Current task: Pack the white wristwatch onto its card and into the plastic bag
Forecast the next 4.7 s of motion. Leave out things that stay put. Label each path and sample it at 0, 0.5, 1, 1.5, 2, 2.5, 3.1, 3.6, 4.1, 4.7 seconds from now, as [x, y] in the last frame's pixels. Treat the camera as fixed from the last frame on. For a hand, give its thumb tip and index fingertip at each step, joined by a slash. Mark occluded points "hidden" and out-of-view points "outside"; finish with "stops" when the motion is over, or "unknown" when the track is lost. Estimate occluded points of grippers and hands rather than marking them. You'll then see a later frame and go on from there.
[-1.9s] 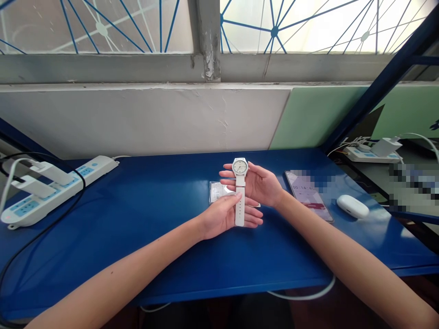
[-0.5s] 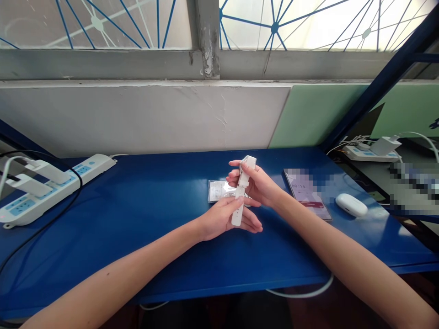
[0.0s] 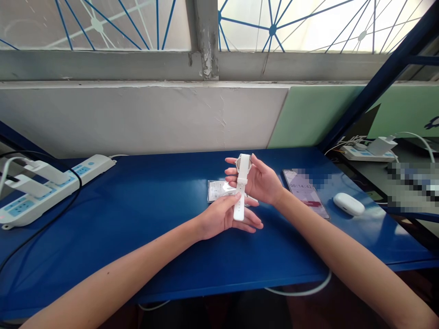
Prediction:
white wristwatch: [242, 182] [251, 172] [240, 182] [240, 182] [218, 168] [235, 184] [244, 182] [246, 184] [243, 186] [242, 188]
clear plastic bag with card: [228, 192] [228, 192] [228, 192] [228, 192] [228, 192] [228, 192] [228, 192] [228, 192] [239, 191] [240, 192]
left hand: [244, 194]/[259, 206] [238, 185]/[250, 184] [250, 202]/[254, 199] [249, 197]/[255, 203] [218, 178]/[222, 172] [230, 192]/[235, 180] [234, 201]/[231, 180] stops
right hand: [248, 156]/[229, 161] [255, 155]/[251, 157] [237, 171]/[228, 173] [250, 164]/[231, 163] [249, 153]/[234, 152] [242, 182]/[237, 179] [254, 178]/[249, 178] [261, 178]/[255, 179] [248, 182]/[246, 183] [250, 192]/[244, 189]

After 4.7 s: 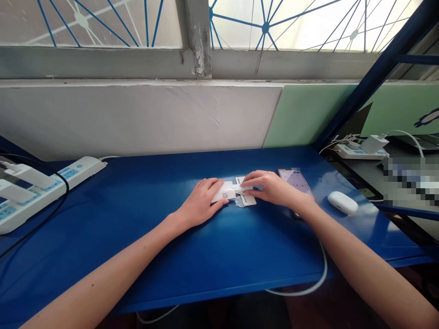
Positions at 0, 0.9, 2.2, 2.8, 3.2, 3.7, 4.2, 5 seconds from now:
right hand: [245, 193]/[238, 190] [241, 192]/[238, 188] [246, 197]/[232, 181] [246, 184]/[238, 179] [243, 187]/[237, 183] [243, 189]/[234, 186] [239, 204]/[230, 192] [230, 218]/[232, 185]

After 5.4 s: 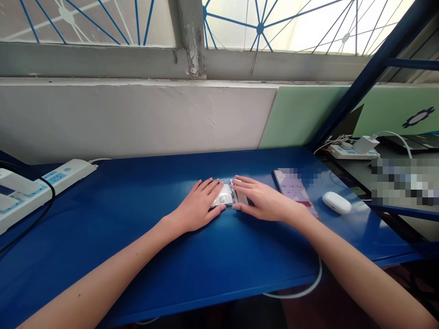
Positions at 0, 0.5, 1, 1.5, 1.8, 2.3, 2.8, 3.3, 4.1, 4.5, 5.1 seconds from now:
white wristwatch: [224, 195] [224, 195] [224, 195] [224, 195] [224, 195] [224, 195] [224, 195] [224, 195] [224, 193] [224, 191] [235, 192]
right hand: [235, 209]/[229, 190] [232, 220]/[228, 190] [233, 223]/[229, 189] [232, 222]/[227, 188] [230, 228]/[226, 189] [231, 224]/[226, 188] [232, 224]/[225, 189] [229, 232]/[226, 189] [248, 189]/[230, 179] [241, 190]/[229, 178] [248, 182]/[245, 183]

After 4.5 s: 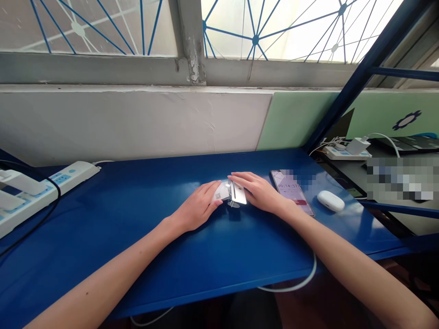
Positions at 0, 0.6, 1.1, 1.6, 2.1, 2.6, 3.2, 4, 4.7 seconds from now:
white wristwatch: [224, 191] [233, 191] [234, 197] [232, 204] [232, 208] [233, 200] [232, 197] stops
clear plastic bag with card: [228, 193] [231, 191] [231, 193] [229, 202] [228, 203] [230, 198] stops
small round white disc: hidden hidden [217, 193] [214, 191] [210, 192] [213, 197] [224, 178] stops
left hand: [222, 200]/[225, 184] [216, 197]/[222, 180] [215, 195]/[223, 189] [214, 192]/[216, 192] [208, 194]/[213, 196] [211, 201]/[216, 201] [227, 215]/[225, 182] stops
right hand: [239, 189]/[228, 178] [245, 180]/[242, 181] [241, 176]/[235, 175] [240, 183]/[232, 178] [229, 235]/[221, 185] [233, 215]/[226, 183] [237, 221]/[232, 180] [237, 218]/[232, 178] [237, 213]/[233, 179]

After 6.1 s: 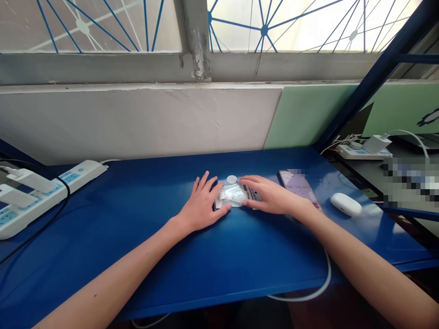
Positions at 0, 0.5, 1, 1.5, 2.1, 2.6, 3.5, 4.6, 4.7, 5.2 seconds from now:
left hand: [230, 206]/[226, 184] [229, 205]/[225, 185] [231, 208]/[225, 185] [229, 209]/[223, 187] [226, 215]/[222, 185] [226, 214]/[219, 186] stops
right hand: [244, 204]/[236, 183] [243, 204]/[236, 184] [243, 205]/[236, 183] [248, 214]/[239, 182] [252, 221]/[243, 181] stops

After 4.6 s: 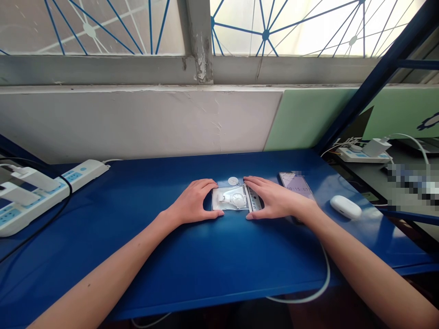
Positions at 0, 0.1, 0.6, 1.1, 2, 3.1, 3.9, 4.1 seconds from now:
left hand: [223, 215]/[221, 188] [223, 215]/[220, 189] [223, 214]/[219, 188] [223, 213]/[220, 187] [224, 214]/[222, 187] [221, 198]/[228, 189] [228, 211]/[230, 188] [227, 211]/[230, 188]

